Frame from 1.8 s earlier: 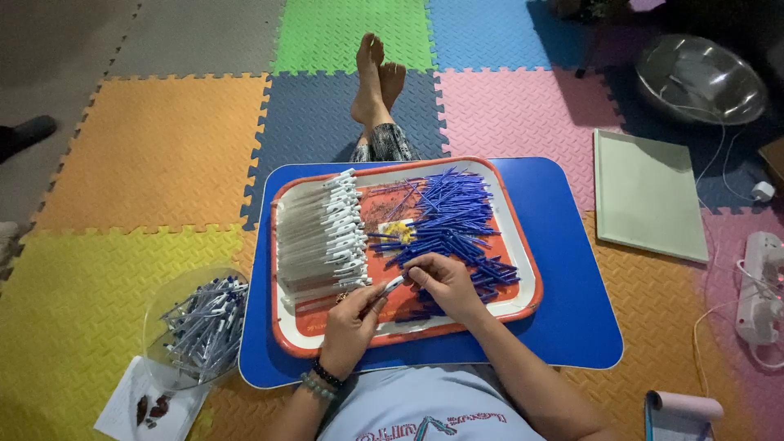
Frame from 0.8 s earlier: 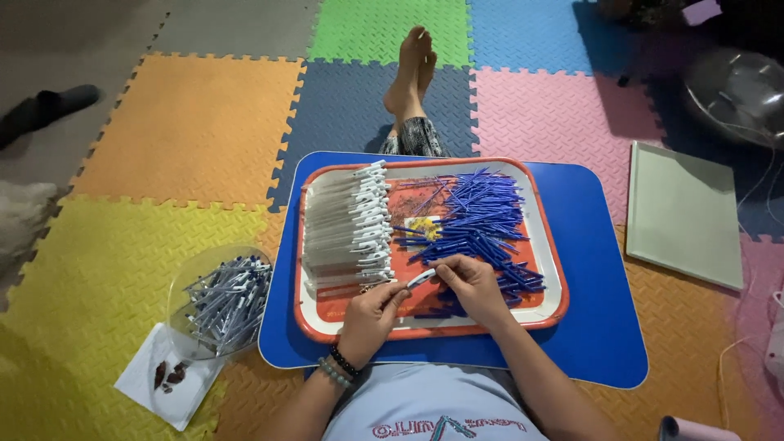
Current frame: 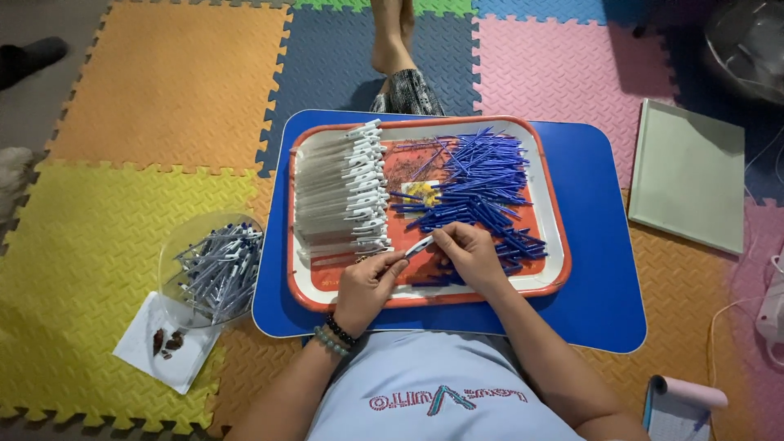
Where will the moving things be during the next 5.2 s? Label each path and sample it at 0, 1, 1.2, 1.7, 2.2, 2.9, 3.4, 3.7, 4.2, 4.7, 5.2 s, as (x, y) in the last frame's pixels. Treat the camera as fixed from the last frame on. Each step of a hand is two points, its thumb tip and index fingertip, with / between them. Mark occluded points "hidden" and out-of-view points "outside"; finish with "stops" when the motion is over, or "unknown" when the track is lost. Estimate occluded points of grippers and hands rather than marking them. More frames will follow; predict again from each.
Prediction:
clear pen barrel with white clip: (416, 247) (342, 229) (229, 208) hidden hidden hidden hidden hidden hidden hidden hidden
clear pen barrel with white clip: hidden hidden hidden (371, 252) (377, 258) (402, 235) (391, 233) (397, 233) (407, 239) (402, 241) (399, 239)
left hand: (406, 261)/(406, 255) (346, 241)/(346, 226) (227, 231)/(220, 223) (345, 254)/(346, 247) (367, 274)/(361, 262) (392, 256)/(394, 242) (380, 253)/(383, 241) (383, 254)/(387, 242) (391, 260)/(397, 247) (386, 258)/(392, 244) (387, 259)/(390, 242)
right hand: (436, 231)/(432, 241) (432, 222)/(431, 215) (418, 214)/(422, 212) (423, 195)/(420, 207) (425, 208)/(429, 206) (429, 213)/(430, 209) (413, 231)/(411, 231) (423, 228)/(425, 215) (423, 225)/(429, 214) (445, 208)/(443, 203) (453, 160)/(459, 155)

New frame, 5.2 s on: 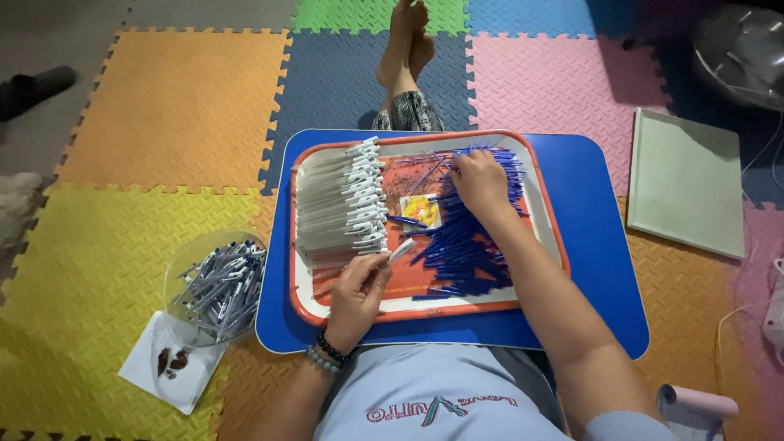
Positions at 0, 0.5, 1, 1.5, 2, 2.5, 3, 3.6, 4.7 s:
thin blue ink refill: hidden (432, 216) (427, 232) (434, 238) (427, 246) hidden hidden hidden hidden
right hand: (452, 173)/(458, 168) (439, 212)/(438, 209) (448, 237)/(444, 229) (460, 237)/(455, 235) (447, 226)/(436, 230) (427, 258)/(422, 250) (421, 257)/(428, 254) (431, 243)/(429, 239) (423, 243)/(420, 246)

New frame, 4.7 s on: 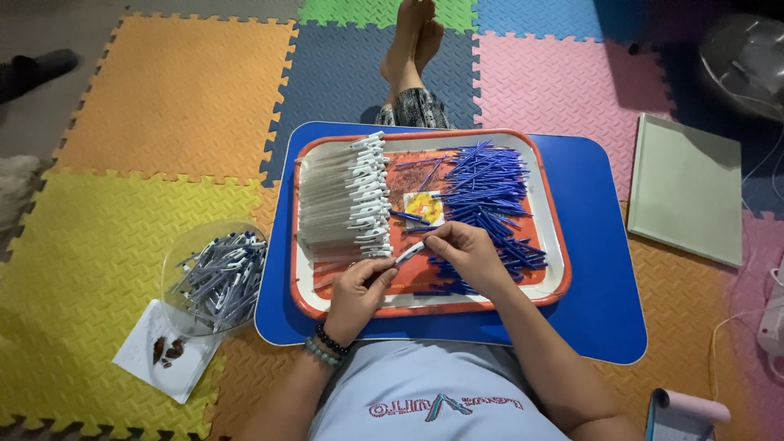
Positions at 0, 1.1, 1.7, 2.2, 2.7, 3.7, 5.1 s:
clear pen barrel with white clip: (409, 252) (409, 253) (213, 222) hidden hidden hidden hidden
clear pen barrel with white clip: hidden hidden (374, 262) (373, 263) (400, 249) stops
left hand: (395, 268)/(396, 261) (396, 271)/(395, 263) (211, 244)/(205, 236) (349, 269)/(348, 263) (382, 266)/(388, 257) stops
right hand: (425, 239)/(422, 242) (422, 240)/(420, 246) (423, 233)/(428, 230) (405, 248)/(410, 240) (417, 237)/(419, 224) (440, 230)/(435, 223) (522, 209)/(524, 209)

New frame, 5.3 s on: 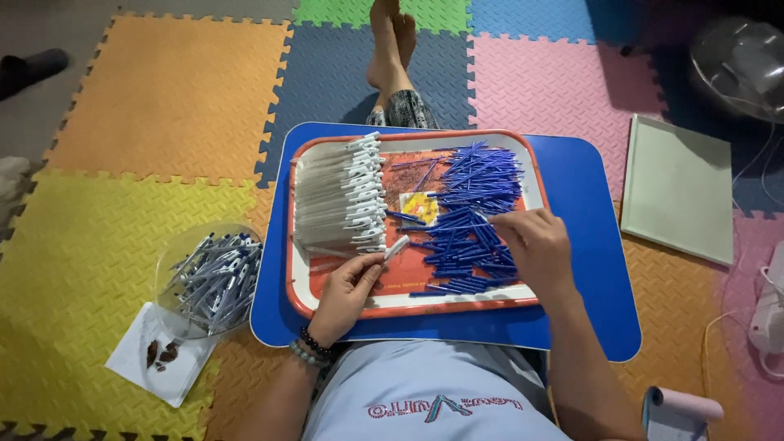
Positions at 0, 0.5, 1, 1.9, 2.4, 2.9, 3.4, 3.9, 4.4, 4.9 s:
clear pen barrel with white clip: (396, 249) (398, 251) (401, 257) (401, 254) (406, 259) (405, 259) (402, 258) (219, 217) hidden hidden
clear pen barrel with white clip: hidden hidden hidden hidden hidden hidden hidden hidden (372, 257) (390, 252)
thin blue ink refill: (475, 223) (455, 233) (426, 242) hidden hidden hidden hidden hidden hidden hidden
left hand: (377, 265)/(383, 256) (382, 269)/(389, 260) (384, 272)/(394, 261) (383, 271)/(392, 262) (385, 274)/(393, 264) (386, 275)/(392, 265) (385, 274)/(392, 265) (210, 248)/(206, 238) (357, 262)/(358, 254) (379, 268)/(381, 259)
right hand: (494, 222)/(491, 221) (481, 230)/(478, 228) (447, 235)/(441, 228) (442, 240)/(438, 237) (439, 237)/(438, 232) (424, 248)/(421, 244) (417, 247)/(415, 245) (401, 248)/(405, 251) (418, 245)/(417, 231) (426, 237)/(424, 227)

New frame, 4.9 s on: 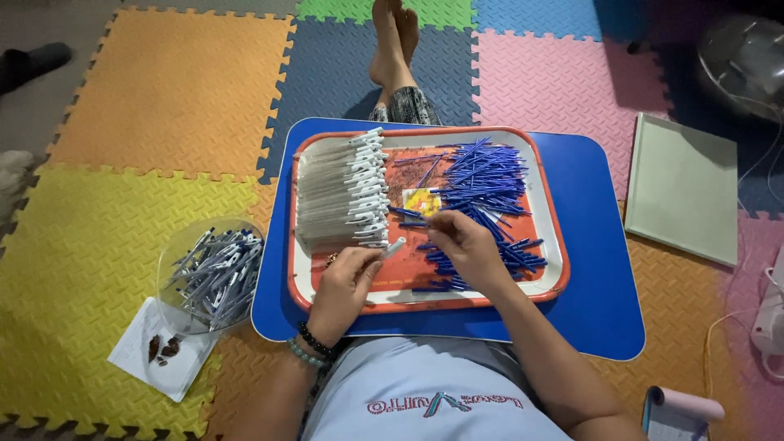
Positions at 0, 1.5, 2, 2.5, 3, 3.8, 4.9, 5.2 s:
clear pen barrel with white clip: (392, 249) (399, 250) (402, 253) (409, 258) (396, 250) (401, 251) stops
dark blue pen plunger: hidden hidden hidden hidden hidden (426, 224) (418, 238) hidden
left hand: (381, 264)/(383, 255) (386, 265)/(392, 251) (386, 265)/(395, 253) (390, 270)/(400, 259) (379, 262)/(388, 250) (385, 264)/(394, 255) stops
right hand: (429, 234)/(426, 224) (513, 230)/(518, 227) (486, 235)/(480, 235) (461, 220)/(468, 206) (436, 233)/(433, 225) (424, 232)/(430, 208) (422, 232)/(419, 232) (417, 238)/(414, 236)

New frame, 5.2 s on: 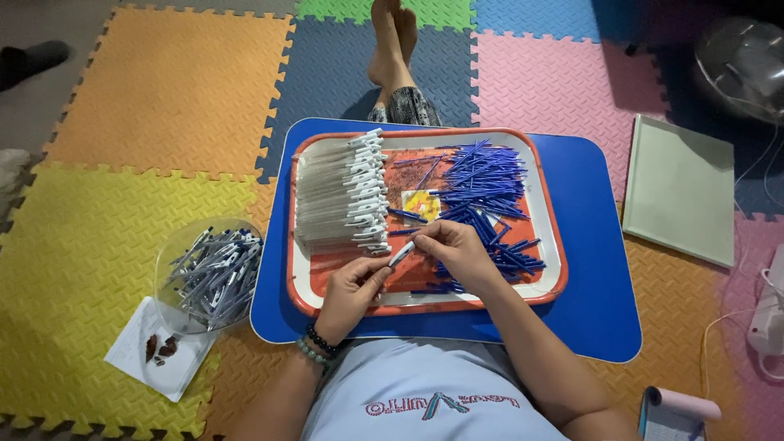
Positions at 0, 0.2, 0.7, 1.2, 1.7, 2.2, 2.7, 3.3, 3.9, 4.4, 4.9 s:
clear pen barrel with white clip: (402, 254) (402, 255) (402, 255) (229, 217) hidden hidden hidden hidden hidden hidden hidden
clear pen barrel with white clip: hidden hidden hidden hidden (373, 248) (402, 251) (400, 249) (400, 249) (401, 252) (402, 253) (380, 242)
left hand: (389, 269)/(392, 258) (390, 269)/(395, 260) (391, 273)/(394, 262) (223, 240)/(219, 233) (355, 264)/(353, 254) (377, 268)/(385, 257) (381, 267)/(386, 251) (383, 269)/(389, 251) (385, 271)/(389, 253) (385, 273)/(391, 254) (373, 264)/(378, 245)
right hand: (416, 239)/(413, 237) (414, 242)/(408, 238) (414, 242)/(412, 244) (410, 261)/(415, 259) (410, 254)/(412, 253) (423, 242)/(424, 232) (443, 226)/(440, 222) (482, 213)/(487, 209) (446, 238)/(444, 236) (422, 232)/(419, 233) (413, 226)/(419, 225)

